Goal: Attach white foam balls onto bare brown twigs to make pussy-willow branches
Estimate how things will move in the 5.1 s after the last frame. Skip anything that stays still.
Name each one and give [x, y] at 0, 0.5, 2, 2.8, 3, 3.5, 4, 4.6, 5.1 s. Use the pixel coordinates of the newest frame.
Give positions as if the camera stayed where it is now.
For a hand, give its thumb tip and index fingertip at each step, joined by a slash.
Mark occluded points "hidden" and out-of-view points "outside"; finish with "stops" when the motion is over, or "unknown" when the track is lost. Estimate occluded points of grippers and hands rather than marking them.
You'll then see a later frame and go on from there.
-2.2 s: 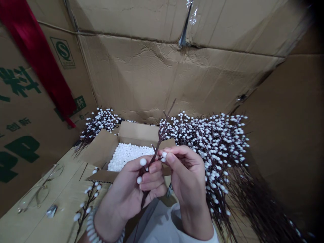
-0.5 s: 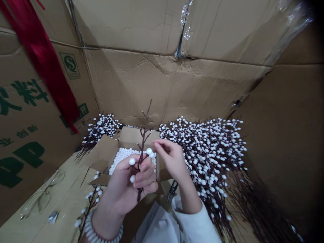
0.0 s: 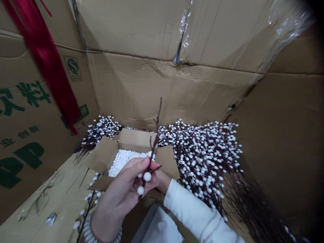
brown twig with white foam balls: [153, 148] [157, 146] [144, 146] [163, 158] [163, 158] [162, 160] [163, 163] [164, 162] [157, 157]
white foam ball: hidden hidden hidden [172, 161] [172, 161] [167, 164] [169, 164] [167, 165] [161, 164]
left hand: [154, 157]/[154, 166] [157, 158]/[160, 169] [148, 154]/[143, 156] [164, 164]/[164, 163] [161, 164]/[163, 167] [158, 165]/[160, 169] [161, 165]/[162, 171] [162, 165]/[163, 169] [158, 158]/[158, 163]

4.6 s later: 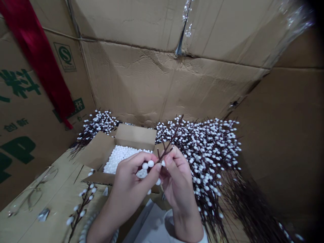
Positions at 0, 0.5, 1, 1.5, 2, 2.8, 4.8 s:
brown twig with white foam balls: [160, 160] [153, 155] [161, 167] [164, 167] [161, 167] [160, 168] [142, 160]
white foam ball: [163, 163] [156, 162] hidden hidden hidden hidden hidden
white foam ball: hidden hidden [178, 157] [166, 154] [163, 158] [162, 161] [136, 149]
left hand: [158, 163]/[159, 167] [153, 155]/[153, 161] [160, 161]/[161, 173] [162, 163]/[160, 180] [160, 161]/[158, 180] [158, 161]/[156, 180] [150, 155]/[148, 157]
right hand: [165, 153]/[167, 165] [171, 150]/[164, 154] [179, 141]/[174, 141] [167, 156]/[168, 150] [161, 161]/[166, 158] [162, 165]/[166, 162] [141, 150]/[141, 149]

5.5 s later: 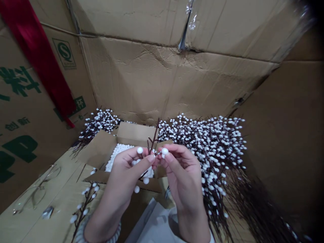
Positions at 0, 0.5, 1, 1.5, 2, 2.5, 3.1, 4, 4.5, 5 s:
brown twig with white foam balls: [148, 159] [147, 159] [147, 158] [147, 159] [152, 161] [151, 164] [149, 163] [148, 164] [149, 165] [151, 167]
white foam ball: [140, 150] [138, 149] [138, 151] [139, 151] [146, 155] [147, 156] [146, 155] [146, 155] [147, 157] [150, 159]
white foam ball: hidden hidden hidden hidden [181, 156] [167, 157] [164, 157] [164, 158] [164, 159] [166, 160]
left hand: [157, 154]/[152, 164] [155, 154]/[152, 161] [153, 153]/[152, 163] [153, 154]/[149, 165] [158, 157]/[153, 169] [158, 158]/[154, 171] [158, 157]/[151, 170] [158, 156]/[154, 169] [159, 157]/[156, 169] [164, 160]/[161, 172]
right hand: [164, 153]/[168, 149] [163, 152]/[164, 149] [161, 153]/[164, 152] [162, 151]/[164, 142] [174, 155]/[186, 150] [167, 160]/[162, 154] [165, 160]/[160, 157] [162, 161]/[160, 158] [165, 163]/[164, 160] [166, 161]/[168, 160]

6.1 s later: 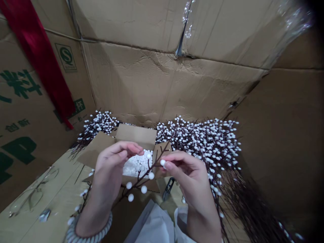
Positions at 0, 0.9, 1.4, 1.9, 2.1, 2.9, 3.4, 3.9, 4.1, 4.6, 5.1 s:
brown twig with white foam balls: [143, 176] [145, 174] [145, 177] [146, 175] [145, 174] [143, 166] [142, 166] [144, 171] [143, 172] [151, 173] [154, 177]
white foam ball: hidden hidden hidden hidden [150, 145] [158, 151] [154, 152] [154, 151] [155, 150] [161, 158] [166, 163]
white foam ball: hidden hidden hidden hidden hidden hidden hidden [166, 159] [179, 158] [175, 155] [161, 155]
left hand: [132, 151]/[137, 155] [155, 159]/[151, 156] [153, 157]/[153, 155] [154, 161]/[155, 161] [153, 158]/[153, 159] [147, 156]/[151, 156] [146, 155]/[150, 155] [147, 155]/[151, 157] [149, 156]/[151, 157] [158, 160]/[161, 163] [162, 161]/[162, 176]

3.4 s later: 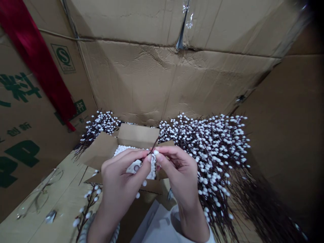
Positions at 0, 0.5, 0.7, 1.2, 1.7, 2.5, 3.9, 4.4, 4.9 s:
brown twig with white foam balls: [143, 169] [146, 174] [145, 175] [153, 176] [156, 180] [157, 189] [160, 185] [173, 182] [200, 151]
white foam ball: [156, 153] [156, 152] [157, 151] [163, 160] [169, 164] [172, 169] [160, 153] [169, 142] hidden
white foam ball: hidden [169, 160] [183, 159] [178, 156] [163, 155] [170, 163] [153, 153] [162, 145] hidden
left hand: [148, 157]/[152, 156] [149, 156]/[153, 159] [151, 157]/[153, 158] [161, 162]/[163, 165] [165, 163]/[165, 178] [173, 169]/[172, 187] [167, 159]/[160, 156] [164, 156]/[164, 152] [138, 145]/[136, 168]
right hand: [154, 154]/[155, 151] [165, 146]/[165, 143] [184, 139]/[177, 153] [178, 141]/[175, 155] [161, 156]/[163, 153] [169, 164]/[172, 163] [168, 195]/[164, 184] [166, 220]/[163, 213] [205, 166]/[207, 167]

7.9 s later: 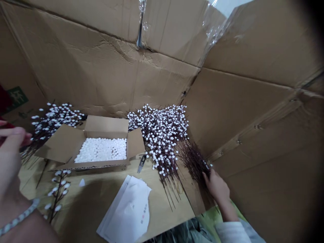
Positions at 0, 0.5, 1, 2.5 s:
bare brown twig: [201, 165] [207, 162] [197, 121] hidden
white paper sheet: [132, 209] [132, 209] [132, 209] [130, 216]
right hand: [205, 172]/[206, 173] [221, 172]/[221, 174] [188, 160]/[190, 157] [139, 193]/[139, 196]

